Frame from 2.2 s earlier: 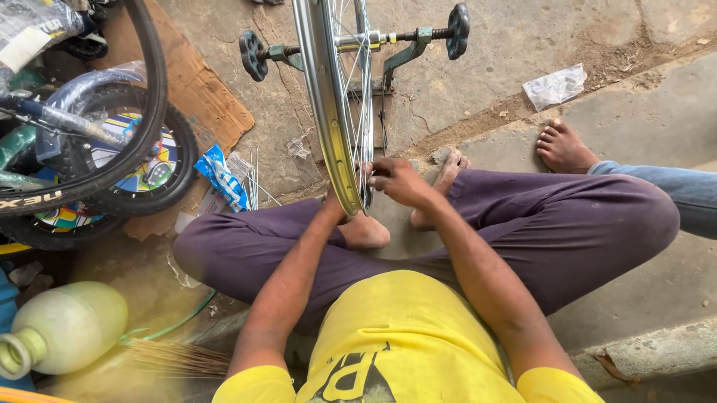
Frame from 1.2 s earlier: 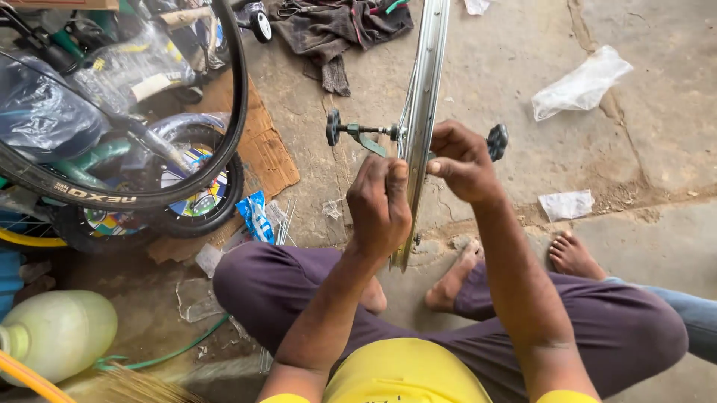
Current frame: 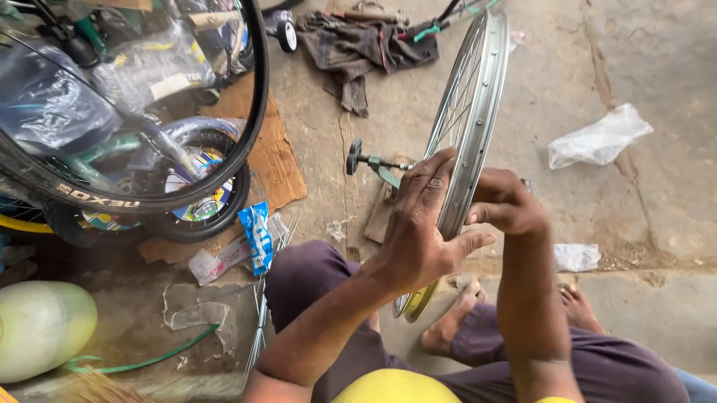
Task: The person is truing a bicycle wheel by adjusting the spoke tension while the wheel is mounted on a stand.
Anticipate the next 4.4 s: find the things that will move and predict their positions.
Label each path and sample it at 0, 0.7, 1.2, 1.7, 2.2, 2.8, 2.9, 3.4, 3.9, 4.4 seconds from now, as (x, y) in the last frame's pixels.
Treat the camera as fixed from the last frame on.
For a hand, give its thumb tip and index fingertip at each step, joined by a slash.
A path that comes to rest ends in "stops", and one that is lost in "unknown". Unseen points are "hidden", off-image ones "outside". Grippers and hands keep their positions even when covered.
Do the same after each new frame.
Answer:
silver spoked bicycle wheel: (462, 151) (463, 143) (454, 146) (450, 162) (450, 162) (449, 153) (450, 153) (454, 154) stops
left hand: (489, 238)/(452, 156) (466, 246)/(435, 181) (462, 240)/(437, 181) (453, 238)/(428, 173) (471, 246)/(433, 176) (472, 245)/(432, 171) (474, 241)/(433, 168) (480, 245)/(441, 168) (483, 243)/(445, 168) (493, 208)/(465, 134)
right hand: (474, 211)/(459, 186) (437, 153)/(450, 135) (467, 160)/(466, 142) (444, 226)/(446, 210) (448, 235)/(437, 198) (465, 229)/(451, 216) (462, 226)/(447, 205) (440, 206)/(448, 205) (449, 219)/(439, 204) (450, 200)/(455, 198)

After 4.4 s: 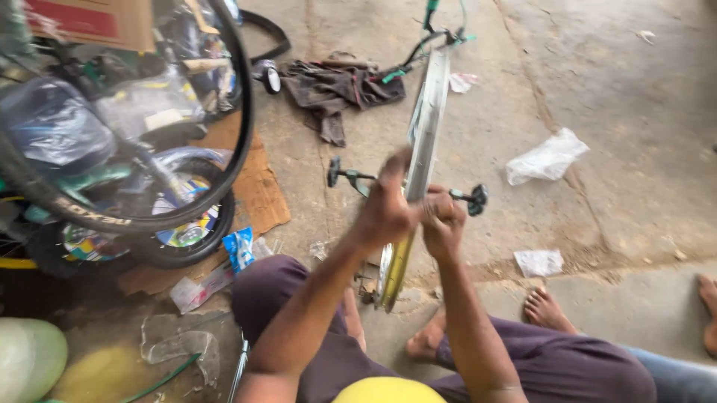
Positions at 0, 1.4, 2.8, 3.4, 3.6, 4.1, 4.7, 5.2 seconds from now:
silver spoked bicycle wheel: (419, 162) (426, 188) (420, 192) (420, 194) (419, 194) (435, 172) (425, 181) (411, 194)
left hand: (449, 199)/(422, 141) (376, 265)/(368, 264) (378, 306)/(383, 292) (379, 306)/(384, 294) (379, 306)/(381, 300) (407, 275)/(403, 254) (404, 290)/(397, 282) (391, 309)/(377, 304)
right hand: (419, 205)/(423, 203) (412, 238)/(413, 233) (414, 239)/(411, 238) (414, 239)/(409, 239) (412, 239)/(409, 238) (405, 238)/(408, 237) (403, 240)/(406, 240) (411, 238)/(413, 232)

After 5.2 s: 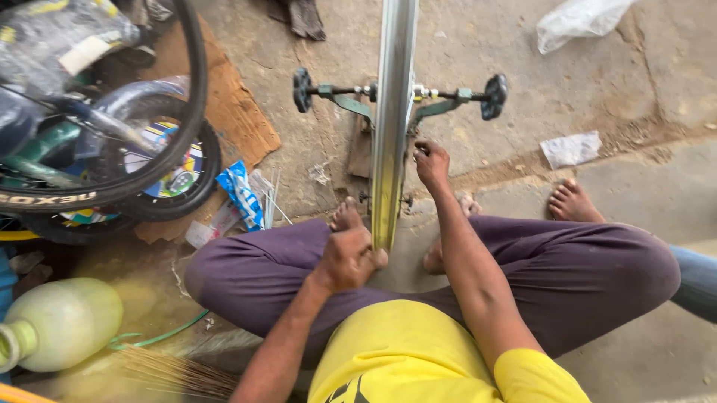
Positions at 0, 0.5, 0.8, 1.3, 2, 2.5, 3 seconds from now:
silver spoked bicycle wheel: (393, 114) (389, 123) (383, 125) (372, 128) (376, 128) (370, 127) (367, 128)
left hand: (383, 258)/(366, 254) (387, 179)/(387, 173) (387, 194)/(382, 190) (387, 195)/(384, 187) (396, 224)/(389, 200) (383, 193)/(379, 195) (382, 187)/(375, 194)
right hand: (415, 152)/(417, 144) (401, 204)/(397, 192) (390, 201)/(385, 199) (388, 200)/(387, 199) (393, 184)/(392, 183) (396, 196)/(391, 189) (390, 190)/(389, 194)

